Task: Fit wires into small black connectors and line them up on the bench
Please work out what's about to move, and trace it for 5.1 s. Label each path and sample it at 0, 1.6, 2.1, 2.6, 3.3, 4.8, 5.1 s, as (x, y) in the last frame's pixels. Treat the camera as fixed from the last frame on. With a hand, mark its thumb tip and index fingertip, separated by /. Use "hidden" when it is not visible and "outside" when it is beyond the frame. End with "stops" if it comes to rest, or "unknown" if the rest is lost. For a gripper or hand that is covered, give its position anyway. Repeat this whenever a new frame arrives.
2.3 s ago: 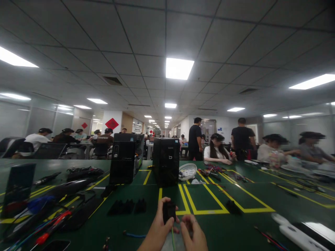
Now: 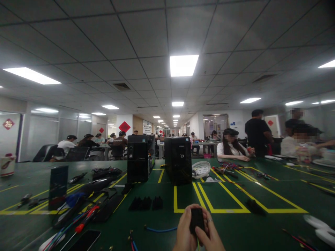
small black connector: (197, 220) (197, 203) (192, 202) (183, 208) (165, 197) (167, 202) (167, 202)
short yellow-green wire: (198, 244) (201, 221) (217, 213) outside (199, 247) stops
left hand: (191, 207)/(198, 208) (190, 188)/(196, 187) (188, 188)/(190, 186) (180, 188)/(183, 197) (170, 187)/(168, 189) (254, 206)/(241, 196) (266, 217)/(256, 206)
right hand: (197, 225)/(198, 207) (202, 218)/(205, 233) (213, 209)/(214, 225) outside/(189, 237) outside outside outside

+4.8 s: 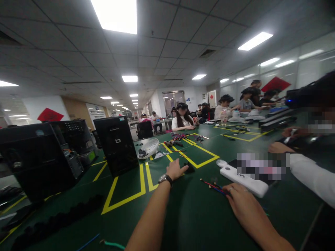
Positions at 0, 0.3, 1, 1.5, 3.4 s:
small black connector: (188, 167) (191, 169) (132, 234) (109, 225) (106, 234)
short blue wire: hidden hidden (224, 188) (116, 235) hidden
left hand: (187, 168)/(180, 162) (194, 173)/(188, 167) (136, 231)/(137, 208) (98, 211)/(112, 202) (95, 222)/(117, 204)
right hand: (230, 195)/(223, 192) (227, 193)/(224, 191) (227, 183)/(227, 186) (105, 247)/(122, 244) unknown

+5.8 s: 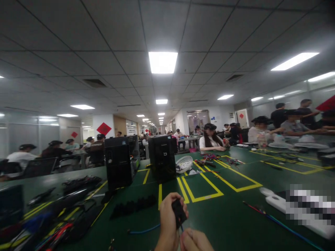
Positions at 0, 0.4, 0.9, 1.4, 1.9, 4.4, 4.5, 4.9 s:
small black connector: (179, 212) (178, 210) (171, 216) (159, 208) (170, 199) hidden hidden hidden
small black connector: hidden hidden hidden hidden hidden (187, 192) (186, 191) (180, 201)
short blue wire: hidden (180, 225) (174, 233) (168, 241) outside stops
left hand: (175, 197)/(180, 202) (177, 195)/(180, 198) (169, 196)/(171, 198) (155, 190)/(158, 190) (153, 189)/(155, 189) (191, 194)/(188, 185) (192, 194)/(189, 190) (188, 205)/(180, 194)

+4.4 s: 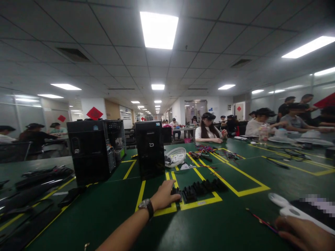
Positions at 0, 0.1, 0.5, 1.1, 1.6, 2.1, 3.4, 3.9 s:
small black connector: (175, 193) (175, 191) (163, 210) (133, 236) (134, 236) (133, 235) (139, 238) (138, 233)
short yellow-green wire: hidden hidden (195, 203) (157, 224) (156, 230) (158, 227) hidden hidden
left hand: (180, 196)/(178, 183) (182, 196)/(179, 189) (174, 218)/(165, 199) (130, 223)/(139, 212) (128, 228)/(138, 212) (136, 237)/(142, 215) (131, 236)/(144, 216) (132, 232)/(145, 217)

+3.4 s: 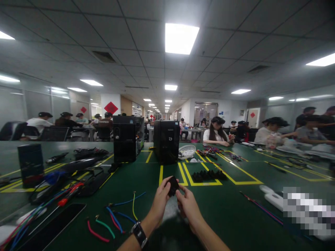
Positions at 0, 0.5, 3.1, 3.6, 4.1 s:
small black connector: (173, 185) (173, 184) (188, 184) (181, 197) (158, 193)
short yellow-green wire: hidden hidden (197, 194) (119, 202) (123, 210)
left hand: (170, 182)/(173, 177) (169, 181)/(174, 178) (181, 165)/(181, 163) (175, 178)/(178, 182) (160, 176)/(161, 182)
right hand: (176, 188)/(176, 186) (175, 186)/(177, 189) (195, 192)/(196, 205) (120, 207)/(121, 211) (203, 192)/(196, 190)

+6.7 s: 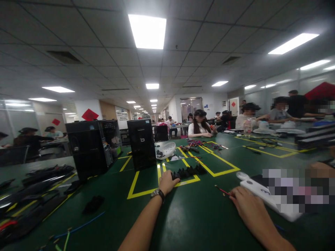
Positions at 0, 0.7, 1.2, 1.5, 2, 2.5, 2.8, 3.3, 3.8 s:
small black connector: (174, 176) (121, 206) (115, 207) (120, 205) (118, 207) stops
thin dark wire: (228, 195) (158, 202) (133, 203) (129, 208) (127, 209) (126, 211) (126, 210) (122, 213) hidden
left hand: (179, 180)/(174, 175) (133, 205)/(127, 196) (112, 194)/(120, 191) (116, 196)/(121, 191) (117, 197)/(125, 196) (115, 196)/(121, 196) (111, 197)/(118, 194) (113, 199)/(120, 193) (115, 200)/(121, 193)
right hand: (232, 195)/(230, 198) (160, 200)/(160, 209) (131, 204)/(131, 217) (128, 207)/(128, 219) (127, 209)/(127, 221) (125, 212)/(124, 224) (123, 212)/(124, 224) (119, 212)/(122, 226) (118, 211)/(124, 229)

